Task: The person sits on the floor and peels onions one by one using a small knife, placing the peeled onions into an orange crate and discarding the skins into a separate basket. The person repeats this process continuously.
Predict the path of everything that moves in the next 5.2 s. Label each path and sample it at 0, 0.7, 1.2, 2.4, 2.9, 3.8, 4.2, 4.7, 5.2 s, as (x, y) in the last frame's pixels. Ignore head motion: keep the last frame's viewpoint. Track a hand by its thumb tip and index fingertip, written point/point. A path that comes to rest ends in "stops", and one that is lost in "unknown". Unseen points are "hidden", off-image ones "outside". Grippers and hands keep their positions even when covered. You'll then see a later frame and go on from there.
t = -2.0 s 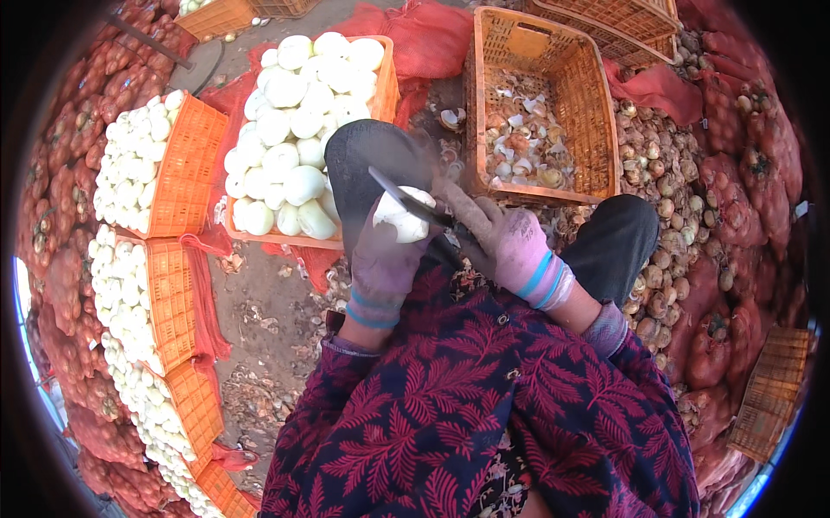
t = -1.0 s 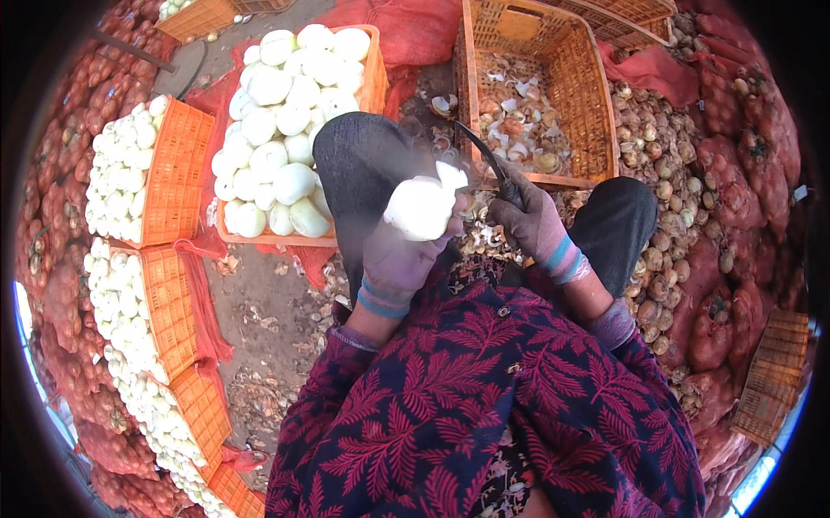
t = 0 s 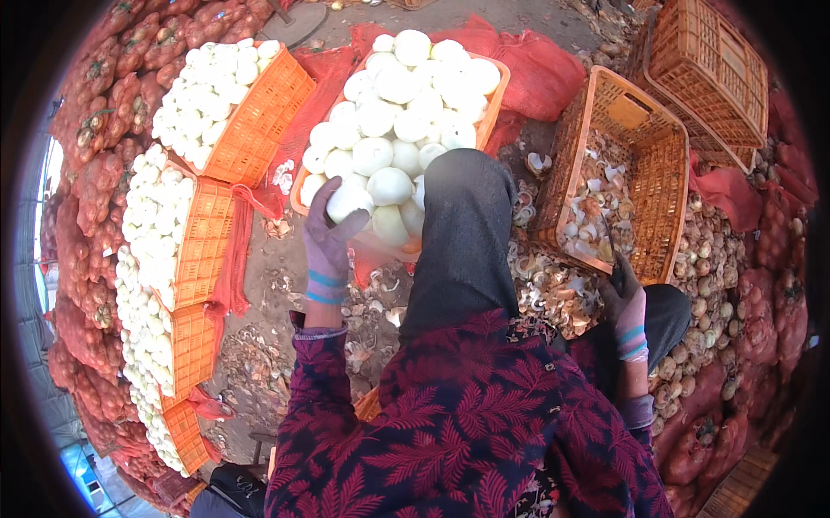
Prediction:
small dark knife: (615, 263) (582, 256) (564, 251) (637, 245) (681, 279) (646, 248) (652, 260) (648, 257) (640, 254)
white peeled onion: (349, 202) (317, 172) (311, 162) hidden hidden hidden hidden hidden hidden
left hand: (364, 213)/(343, 180) (333, 177)/(301, 159) (313, 175)/(295, 161) (580, 147)/(576, 106) (614, 241)/(630, 220) (592, 234)/(606, 215) (603, 237)/(615, 217) (598, 239)/(607, 224) (598, 240)/(608, 226)
right hand: (600, 280)/(612, 250) (575, 289)/(585, 257) (563, 285)/(572, 254) (629, 274)/(646, 241) (674, 279)/(676, 275) (639, 251)/(640, 251) (648, 268)/(649, 267) (644, 267)/(646, 263) (634, 266)/(636, 270)

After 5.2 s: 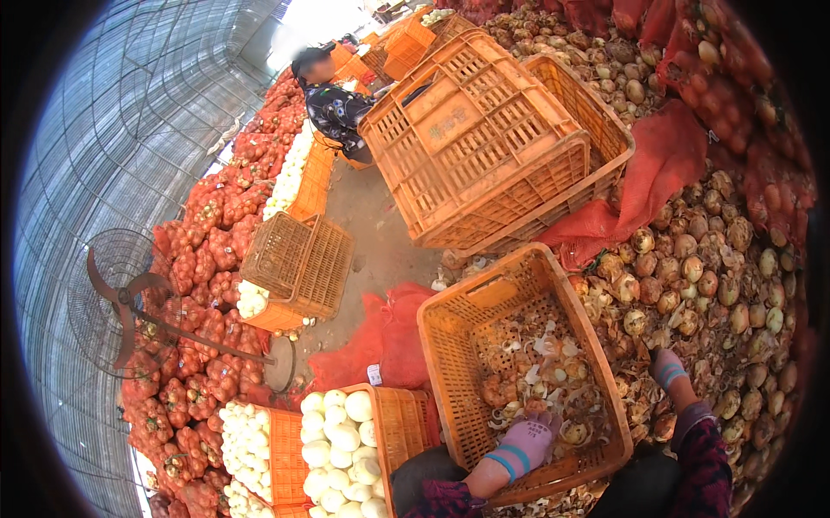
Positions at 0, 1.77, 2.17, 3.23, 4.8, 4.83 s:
small dark knife: (648, 347) (652, 346) (645, 338) (644, 344) (682, 365) (683, 374)
yellowish onion: (634, 322) (634, 322) (634, 322) (634, 322) (670, 309) (665, 309)
left hand: (544, 448)/(557, 416) (543, 463)/(555, 434) (544, 463)/(556, 432) (548, 463)/(560, 435) (552, 450)/(560, 422) (549, 451)/(555, 425)
right hand: (650, 367)/(658, 364) (654, 365)/(658, 355) (646, 353)/(648, 347) (648, 358)/(651, 355) (678, 404)/(677, 382) (675, 413)/(676, 386)

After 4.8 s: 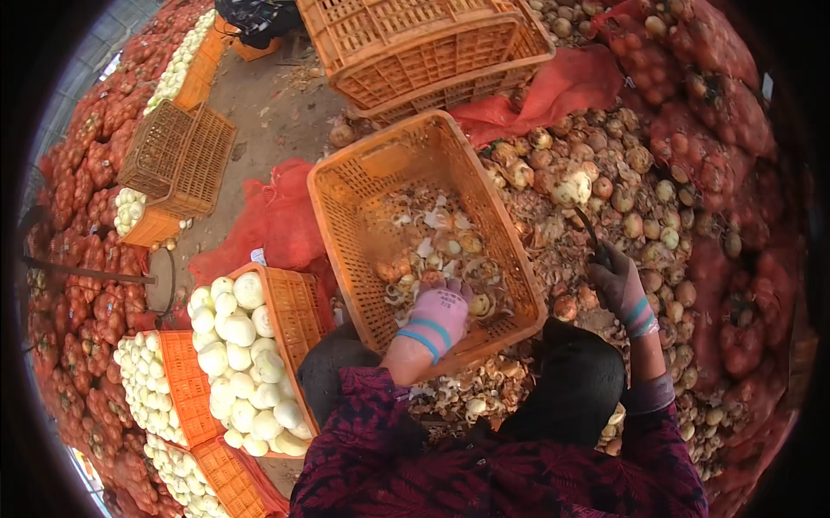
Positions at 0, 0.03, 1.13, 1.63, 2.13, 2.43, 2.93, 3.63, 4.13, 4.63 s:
small dark knife: (590, 233) (593, 239) (453, 391) (427, 401) (416, 387) (425, 380) (411, 387) (400, 379) stops
yellowish onion: (572, 188) (569, 187) (392, 379) (382, 377) (381, 372) (387, 367) (383, 369) (376, 365) stops
left hand: (458, 320)/(462, 291) (455, 321)/(458, 293) (408, 385)/(380, 357) (401, 385)/(372, 358) (401, 381)/(377, 351) (408, 379)/(368, 350) (409, 377)/(371, 350) (398, 376)/(370, 350) stops
right hand: (589, 269)/(585, 250) (590, 274)/(586, 252) (472, 419)/(459, 384) (454, 419)/(433, 391) (437, 408)/(427, 384) (440, 405)/(434, 382) (429, 413)/(427, 392) (421, 414)/(414, 399) (422, 399)/(408, 367) (427, 398)/(418, 373)

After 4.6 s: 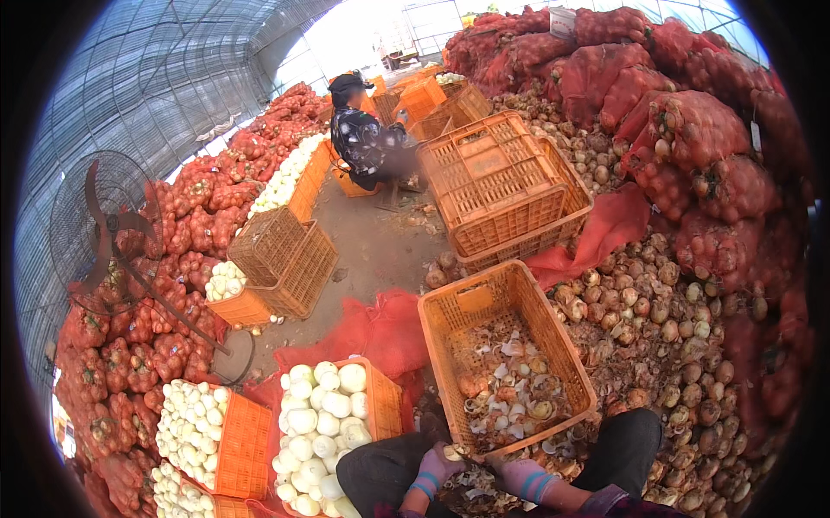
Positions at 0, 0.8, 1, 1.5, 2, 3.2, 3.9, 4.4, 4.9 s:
small dark knife: (477, 461) (466, 463) (472, 455) (504, 414) (487, 408) (537, 400) (536, 390) (533, 392) (527, 394)
yellowish onion: (454, 453) (456, 467) (458, 461) (470, 467) (481, 456) (514, 440) (515, 433) stops
left hand: (469, 464)/(449, 446) (468, 479)/(463, 465) (466, 481)/(460, 454) (479, 483)/(475, 449) (492, 472)/(471, 426) (516, 446)/(519, 427) (523, 432)/(521, 416) stops
right hand: (496, 479)/(490, 460) (478, 485)/(473, 452) (476, 483)/(465, 457) (513, 454)/(500, 437) (505, 439)/(489, 440) (532, 417)/(541, 413) (530, 408)/(537, 407) (526, 407)/(529, 402) (521, 410)/(525, 402)

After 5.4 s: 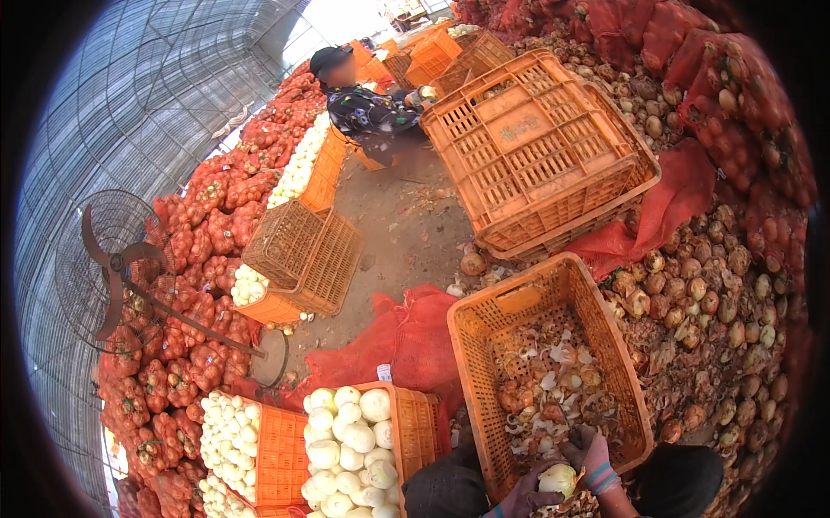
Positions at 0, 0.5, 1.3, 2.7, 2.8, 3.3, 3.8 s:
small dark knife: (573, 425) (574, 421) (573, 421) (573, 440) (570, 442) (577, 436) (604, 429)
yellowish onion: (558, 482) (552, 476) (531, 459) (537, 470) (535, 470) (544, 472) (537, 467)
left hand: (565, 490)/(567, 461) (562, 491)/(562, 461) (540, 459)/(530, 446) (541, 473)/(542, 457) (538, 472)/(538, 456) (546, 477)/(545, 457) (530, 469)/(539, 453)
right hand: (561, 447)/(567, 438) (565, 443)/(575, 419) (563, 444)/(573, 417) (560, 463)/(562, 445) (558, 465)/(559, 447) (567, 459)/(568, 448) (594, 449)/(607, 419)

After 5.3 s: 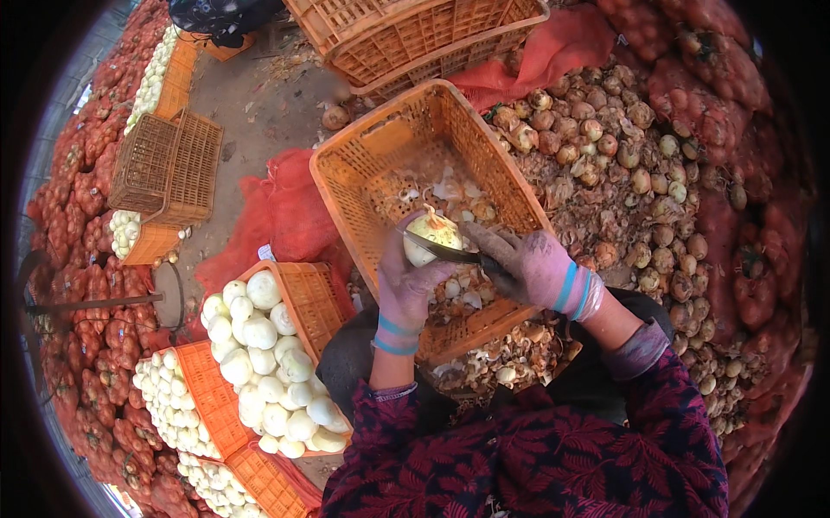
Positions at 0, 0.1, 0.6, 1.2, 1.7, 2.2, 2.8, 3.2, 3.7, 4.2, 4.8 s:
small dark knife: (456, 255) (454, 252) (459, 242) (459, 242) (468, 242) (464, 240) (459, 228) (479, 256) (472, 253) (466, 290) (473, 286)
yellowish onion: (432, 241) (430, 240) (445, 243) (449, 247) (452, 248) (457, 256) (452, 257) (452, 268) (452, 276) (444, 278) (449, 289)
left hand: (449, 259)/(425, 215) (451, 257)/(426, 218) (454, 252)/(447, 227) (454, 254)/(452, 235) (456, 256)/(456, 236) (452, 261)/(458, 241) (451, 270)/(453, 234) (461, 270)/(460, 246) (449, 286)/(441, 237) (464, 296)/(442, 251) (466, 311)/(454, 264)
right hand: (491, 272)/(466, 222) (490, 268)/(462, 221) (488, 267)/(466, 223) (483, 267)/(466, 224) (481, 268)/(468, 227) (484, 265)/(465, 224) (477, 273)/(461, 252) (478, 282)/(463, 236) (479, 291)/(463, 249) (496, 311)/(470, 258) (503, 312)/(474, 257)

